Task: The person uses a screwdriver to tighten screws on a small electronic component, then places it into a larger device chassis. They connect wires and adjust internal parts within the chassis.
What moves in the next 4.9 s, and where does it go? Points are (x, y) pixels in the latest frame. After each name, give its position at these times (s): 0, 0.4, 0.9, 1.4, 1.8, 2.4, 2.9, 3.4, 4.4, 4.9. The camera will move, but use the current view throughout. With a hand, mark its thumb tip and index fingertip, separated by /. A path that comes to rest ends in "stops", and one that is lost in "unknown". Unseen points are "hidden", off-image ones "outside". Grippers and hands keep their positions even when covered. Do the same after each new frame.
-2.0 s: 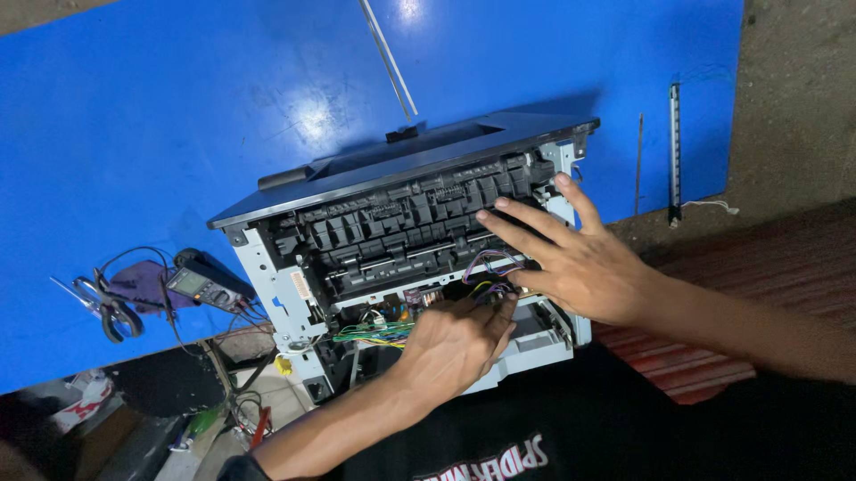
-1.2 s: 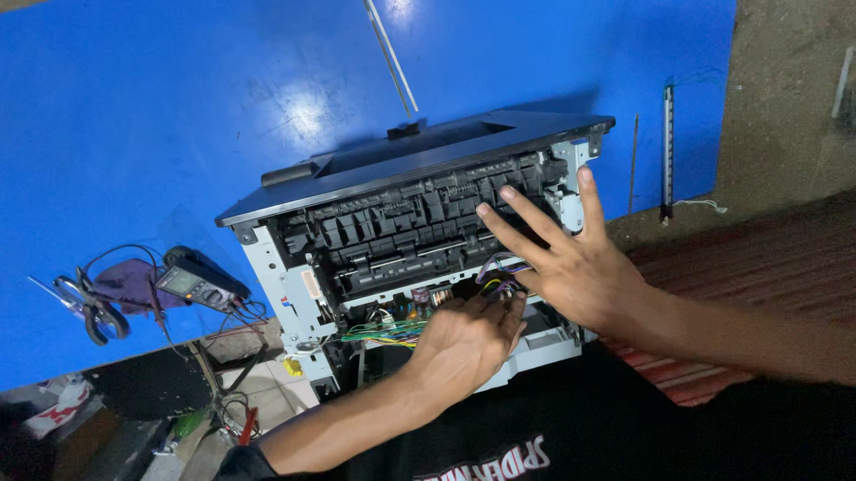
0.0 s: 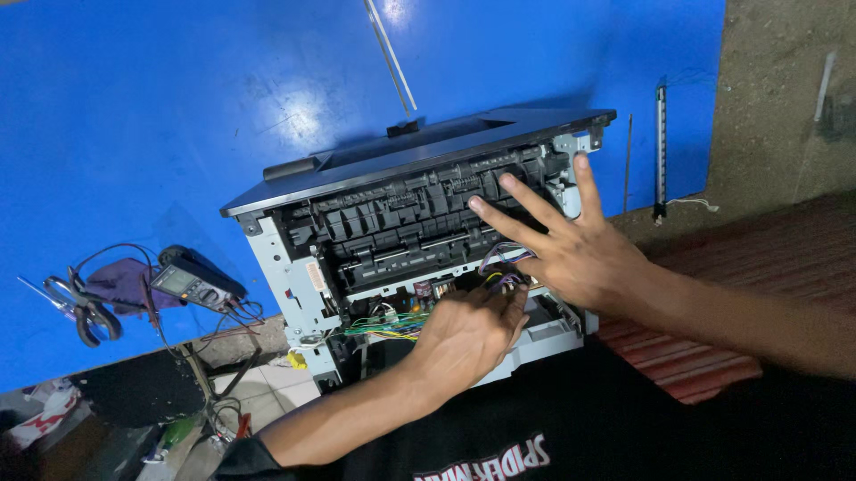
left hand: (519, 320)/(517, 293) (518, 322)/(517, 292) (521, 324)/(517, 290) (520, 325)/(515, 298) (509, 312)/(499, 299) (512, 314)/(499, 306) (486, 276)/(487, 262) (475, 275)/(485, 257) (477, 270)/(487, 251) (500, 281)/(487, 257)
right hand: (523, 277)/(531, 271) (526, 270)/(537, 276) (516, 271)/(523, 272) (534, 295)/(524, 274) (526, 280)/(531, 255) (526, 269)/(542, 259) (528, 280)/(545, 284) (533, 280)/(530, 269) (525, 276)/(542, 261) (517, 275)/(534, 252)

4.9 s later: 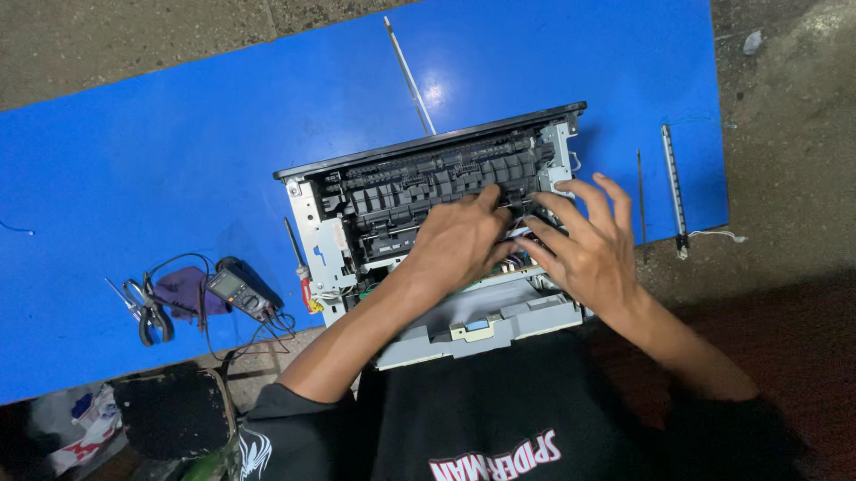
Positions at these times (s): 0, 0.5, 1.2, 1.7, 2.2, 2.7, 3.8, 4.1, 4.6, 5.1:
purple wire bundle: (516, 244) (503, 247) (501, 247) (516, 244) (529, 243) (534, 240) (538, 240) (532, 238) (527, 239) (522, 240)
left hand: (503, 250)/(492, 230) (490, 250)/(487, 236) (487, 243)/(488, 237) (500, 248)/(498, 238) (498, 238)/(499, 237) (510, 249)/(504, 245) (507, 252)/(502, 245) (511, 251)/(504, 245) (498, 242)/(497, 239) (492, 247)/(495, 237)
right hand: (519, 244)/(533, 221) (523, 242)/(525, 220) (527, 252)/(526, 238) (539, 270)/(541, 249) (545, 268)/(535, 251) (549, 273)/(538, 252) (552, 276)/(544, 261) (550, 275)/(534, 252) (551, 273)/(537, 254) (552, 275)/(528, 249)

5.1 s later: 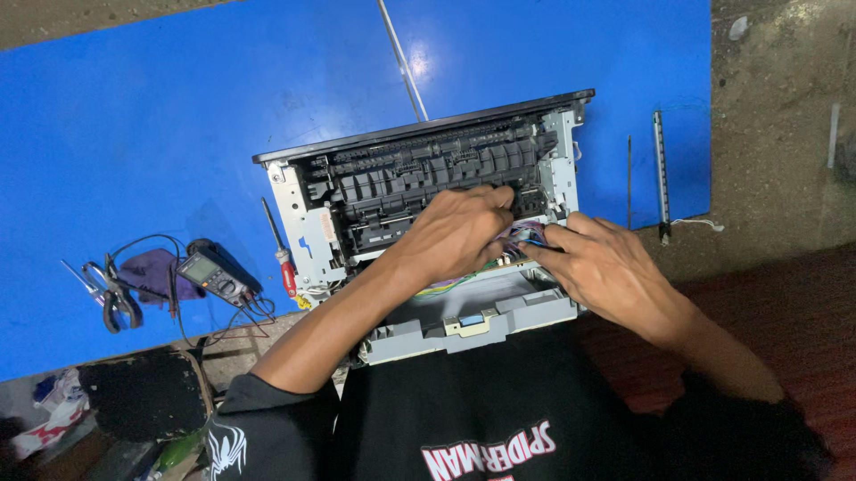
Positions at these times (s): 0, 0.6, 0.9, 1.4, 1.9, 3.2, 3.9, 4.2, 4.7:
yellow connector with green wires: (302, 301) (302, 301) (302, 301) (328, 296) (353, 291) (378, 267) (380, 268) (381, 269) (372, 257)
left hand: (491, 242)/(495, 232) (500, 240)/(500, 230) (494, 248)/(507, 224) (322, 306)/(305, 278) (348, 303)/(337, 284) (377, 259)/(379, 258) (376, 263)/(371, 271) (375, 278)/(380, 272) (354, 274)/(349, 252)
right hand: (551, 272)/(527, 246) (557, 266)/(533, 247) (548, 275)/(534, 255) (451, 303)/(418, 275) (419, 272)/(398, 267) (417, 254)/(406, 249) (422, 250)/(416, 246) (419, 255)/(408, 253) (428, 256)/(418, 252)

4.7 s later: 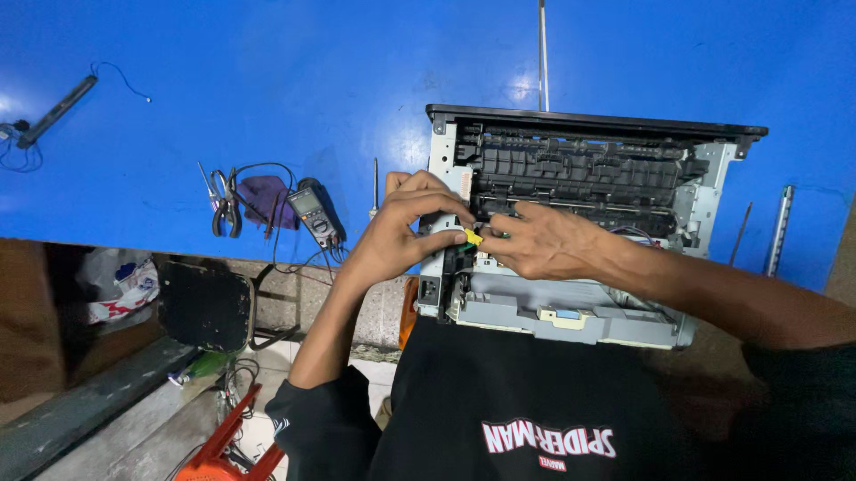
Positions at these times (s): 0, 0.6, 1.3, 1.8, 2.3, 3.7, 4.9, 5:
left hand: (464, 245)/(467, 222) (466, 248)/(464, 235) (468, 250)/(481, 234) (472, 250)/(482, 238) (470, 241)/(476, 241) (466, 242)/(474, 241) (475, 244)/(479, 236) (474, 244)/(482, 235)
right hand: (514, 256)/(507, 249) (526, 254)/(515, 247) (502, 239)/(506, 237) (501, 243)/(501, 236) (501, 245)/(492, 241) (506, 244)/(493, 237) stops

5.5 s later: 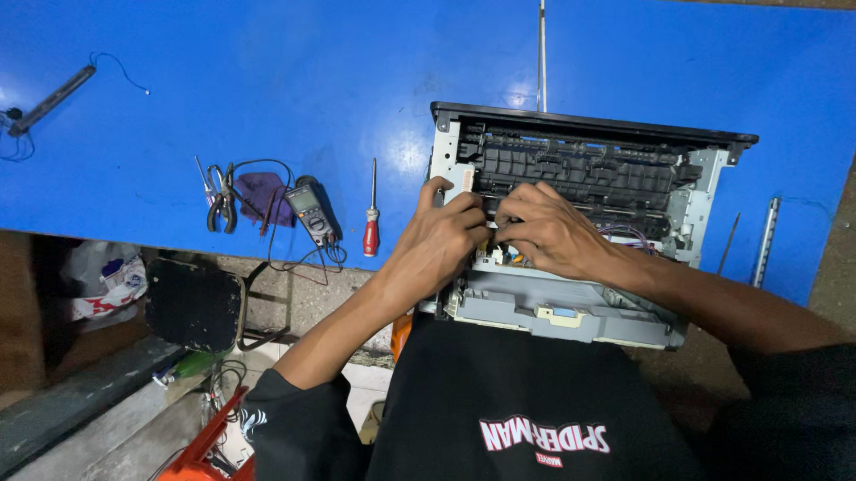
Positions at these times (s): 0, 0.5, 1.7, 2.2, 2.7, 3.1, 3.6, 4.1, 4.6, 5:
left hand: (471, 244)/(483, 238) (468, 256)/(483, 236) (472, 250)/(481, 235) (453, 286)/(450, 270) (453, 276)/(453, 258) (452, 271)/(458, 241) (465, 278)/(457, 260) (467, 285)/(452, 264) (464, 271)/(457, 253) (470, 272)/(456, 258)
right hand: (515, 247)/(500, 243) (519, 246)/(497, 242) (503, 246)/(498, 233) (502, 251)/(487, 245) (504, 250)/(475, 247) (505, 252)/(481, 243) (496, 257)/(484, 249) (504, 250)/(481, 249) (497, 259)/(494, 243) (514, 244)/(498, 237)

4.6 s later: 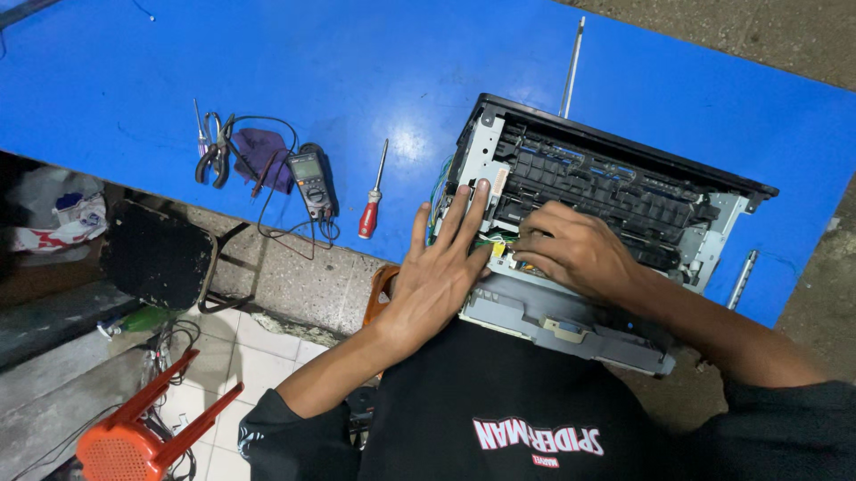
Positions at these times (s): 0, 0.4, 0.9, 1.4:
right hand: (518, 263)/(519, 248) (533, 252)/(518, 242) (525, 254)/(509, 238) (512, 295)/(501, 257)

